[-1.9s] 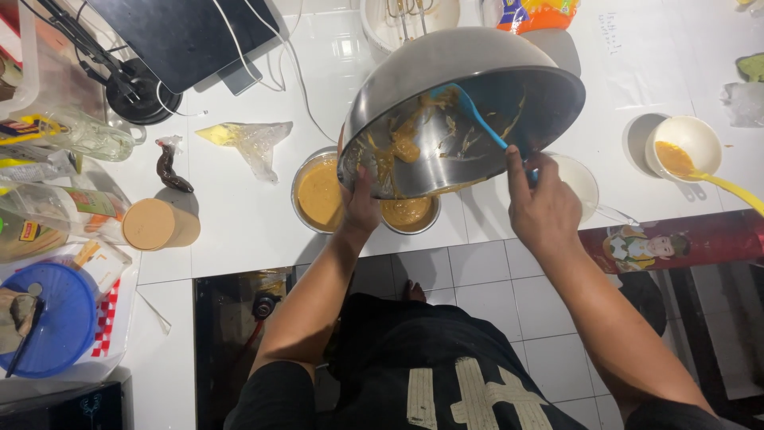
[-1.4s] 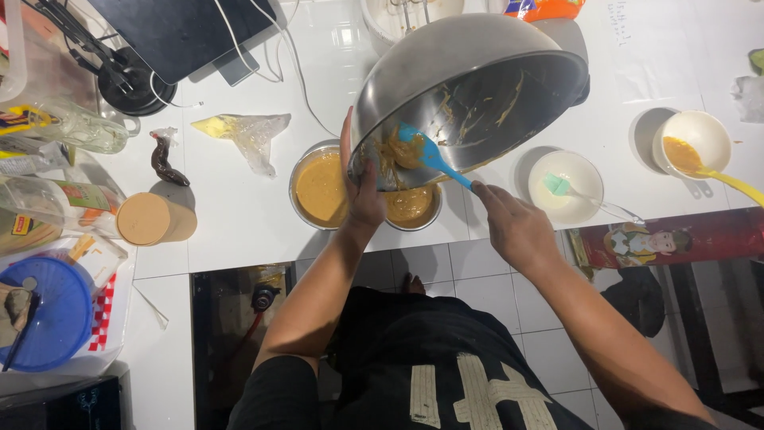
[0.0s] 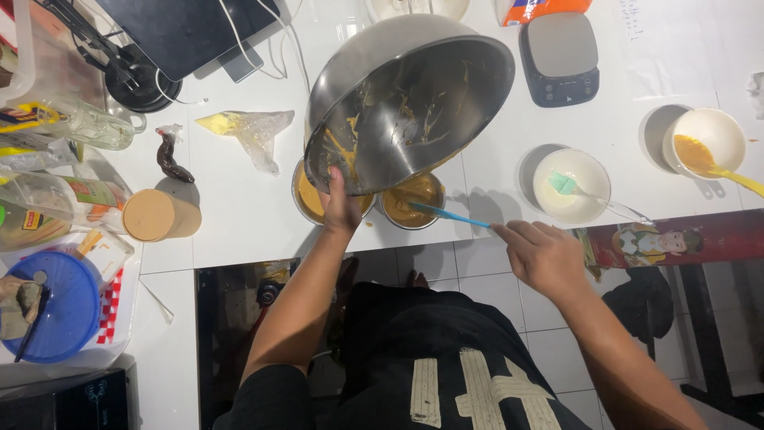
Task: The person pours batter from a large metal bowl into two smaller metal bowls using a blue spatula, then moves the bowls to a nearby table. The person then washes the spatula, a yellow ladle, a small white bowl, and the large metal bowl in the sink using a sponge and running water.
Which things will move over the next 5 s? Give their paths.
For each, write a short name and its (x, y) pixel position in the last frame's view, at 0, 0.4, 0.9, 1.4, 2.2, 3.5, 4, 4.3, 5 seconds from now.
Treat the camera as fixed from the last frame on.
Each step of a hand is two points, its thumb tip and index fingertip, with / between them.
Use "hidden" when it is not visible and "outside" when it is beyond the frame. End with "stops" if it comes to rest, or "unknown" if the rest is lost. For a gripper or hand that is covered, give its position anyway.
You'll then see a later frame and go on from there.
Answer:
large steel mixing bowl: (408, 105) (412, 122) (433, 121) (402, 91) (376, 90) (428, 133) (434, 126) (426, 122) (135, 170)
blue spatula: (446, 214) (470, 183) (456, 192) (441, 210) (516, 146) (467, 188) (412, 233) (436, 255) (465, 194)
left hand: (333, 170)/(329, 145) (329, 179)/(308, 130) (350, 185)/(326, 136) (341, 155)/(326, 131) (308, 135)/(320, 122) (333, 173)/(314, 114) (397, 248)/(354, 208) (386, 236)/(375, 228) (123, 285)/(149, 213)
right hand: (510, 238)/(495, 230) (522, 209)/(507, 195) (506, 220)/(493, 204) (496, 246)/(485, 231) (564, 187)/(556, 172) (541, 244)/(507, 213) (464, 287)/(440, 271) (464, 273)/(433, 260) (492, 253)/(489, 226)

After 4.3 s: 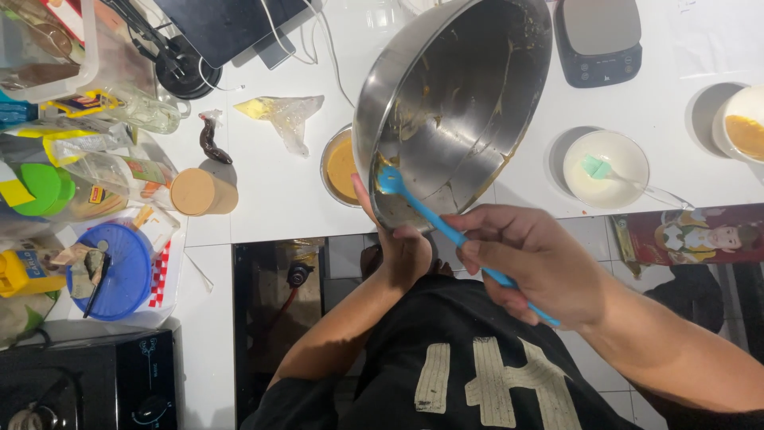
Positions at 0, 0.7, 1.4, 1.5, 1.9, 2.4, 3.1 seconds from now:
large steel mixing bowl: (451, 110) (181, 151) (149, 238) (152, 235) (215, 241) (216, 238) (259, 227)
blue spatula: (448, 231) (486, 180) (458, 192) (457, 191) (458, 190) (461, 194) (312, 230)
left hand: (409, 223)/(398, 214) (171, 249)/(192, 190) (117, 343)/(144, 283) (120, 337)/(144, 281) (158, 309)/(214, 275) (156, 310)/(213, 274) (200, 283)/(243, 262)
right hand: (474, 249)/(445, 236) (512, 239)/(510, 212) (494, 231)/(482, 215) (493, 231)/(481, 214) (492, 231)/(483, 218) (486, 227)/(479, 217) (334, 256)/(334, 230)

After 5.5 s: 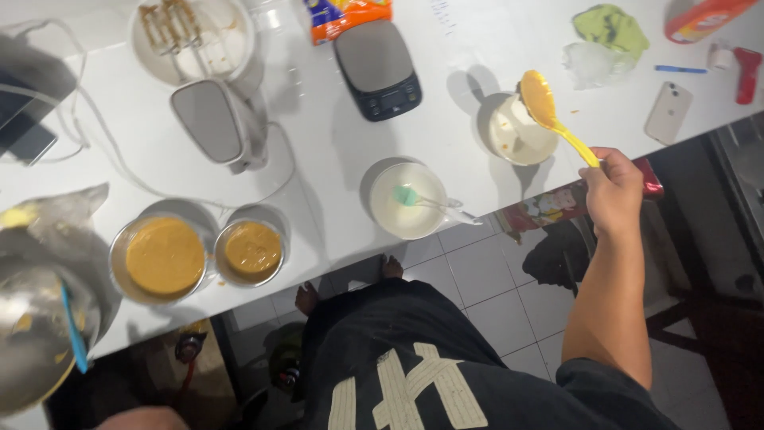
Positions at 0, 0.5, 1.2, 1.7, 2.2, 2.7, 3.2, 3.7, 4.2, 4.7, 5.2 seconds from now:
blue spatula: (74, 328) (74, 328) (74, 328) (43, 301) (226, 245) (262, 284) (268, 264) (275, 260) (280, 262) (280, 270) (263, 308)
yellow ladle: (556, 122) (300, 233) (270, 233) (250, 271) (257, 293) (245, 283) (237, 300) (220, 295) (216, 287) (224, 280) (232, 285)
left hand: (36, 416)/(16, 401) (248, 326)/(263, 324) (288, 301)/(307, 308) (239, 315)/(257, 325) (240, 319)/(259, 323) (232, 323)/(251, 322) (224, 336)/(244, 332) (206, 339)/(226, 332) (199, 333)/(219, 325) (212, 336)/(218, 325) (214, 337)/(213, 319)
right hand: (586, 168)/(580, 157) (334, 261)/(324, 250) (89, 364)/(101, 311) (88, 317)/(67, 286) (273, 283)/(267, 263) (339, 301)/(301, 284) (316, 299)/(303, 284) (318, 291)/(312, 277) (318, 290)/(314, 282) (319, 303)/(315, 301) (312, 332)/(294, 323)

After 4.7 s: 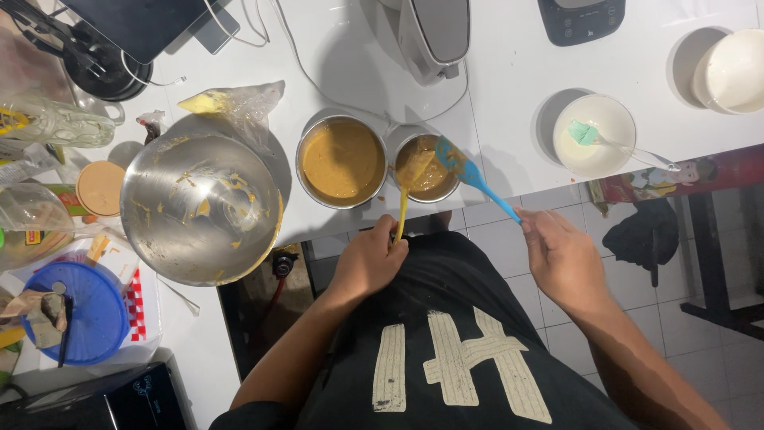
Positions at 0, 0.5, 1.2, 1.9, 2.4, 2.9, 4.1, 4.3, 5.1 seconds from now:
blue spatula: (482, 185) (452, 222) (453, 179) (445, 210) (452, 181) (446, 183) (448, 186) (445, 192) (438, 218)
yellow ladle: (406, 191) (411, 198) (397, 200) (397, 197) (397, 205) (376, 203) (398, 205) (381, 200) (394, 191)
left hand: (403, 241)/(397, 234) (397, 244)/(390, 229) (381, 247)/(376, 242) (382, 242)/(373, 236) (374, 247)/(371, 228) (360, 244)/(357, 222) (366, 241)/(371, 219) (364, 240)/(362, 218) (392, 230)/(384, 218)
right hand: (527, 222)/(517, 221) (505, 252)/(486, 240) (492, 211)/(483, 205) (493, 233)/(481, 227) (493, 213)/(484, 208) (483, 215)/(480, 214) (486, 219)/(479, 216) (480, 222)/(475, 220) (481, 242)/(470, 236)

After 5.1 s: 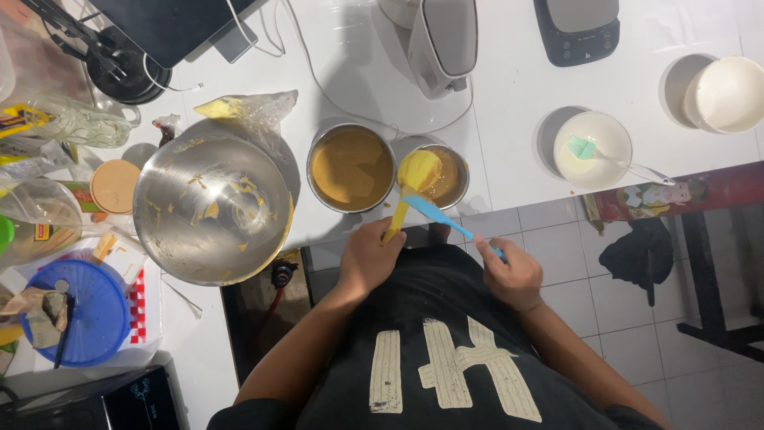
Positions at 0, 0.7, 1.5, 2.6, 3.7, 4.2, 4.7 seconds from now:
blue spatula: (448, 221) (459, 194) (459, 192) (280, 147) (298, 247) (328, 190) (469, 187)
yellow ladle: (407, 191) (387, 187) (384, 186) (222, 239) stops
left hand: (400, 234)/(392, 222) (383, 235)/(379, 223) (377, 236)/(399, 233) (137, 219)/(140, 222) (171, 261)/(173, 261) (156, 280)/(159, 280) (128, 300)/(125, 301)
right hand: (488, 247)/(477, 241) (487, 232)/(483, 228) (486, 233)/(485, 226) (334, 118)/(294, 129) (328, 274)/(314, 260) (367, 233)/(351, 214) (494, 235)/(491, 216)

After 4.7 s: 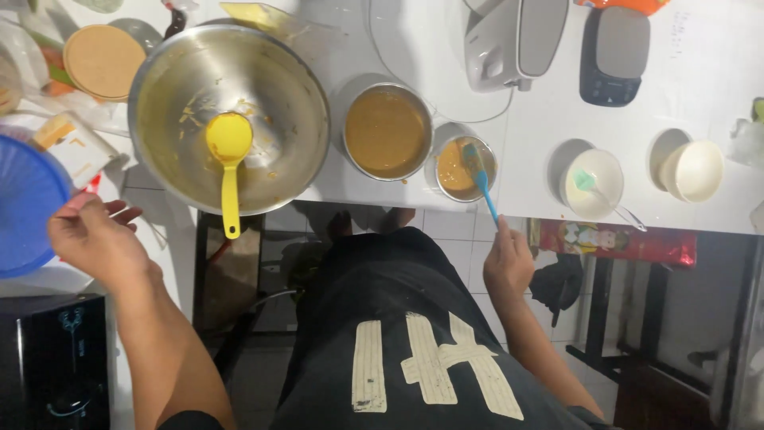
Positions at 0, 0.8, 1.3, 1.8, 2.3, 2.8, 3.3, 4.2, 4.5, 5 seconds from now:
blue spatula: (483, 184) (479, 183) (395, 151) (270, 172) stops
small round metal tin of batter: (466, 167) (466, 167) (466, 167) (466, 167) (463, 169) (501, 165) (521, 167) stops
left hand: (91, 206)/(86, 206) (71, 204)/(63, 208) (61, 225)/(55, 225) (127, 279)/(111, 271) (345, 251)/(308, 243) (438, 246)/(418, 245) (419, 140)/(361, 117) (359, 155)/(344, 143) (355, 159)/(345, 143) (431, 172)/(391, 107)
right hand: (501, 235)/(504, 216) (490, 235)/(496, 217) (427, 221)/(413, 195) (350, 208)/(346, 174) (438, 209)/(460, 122) (492, 199)/(485, 124) (489, 197)/(511, 116) (448, 84)/(441, 83) (445, 88)/(439, 85) (499, 146)/(518, 107)

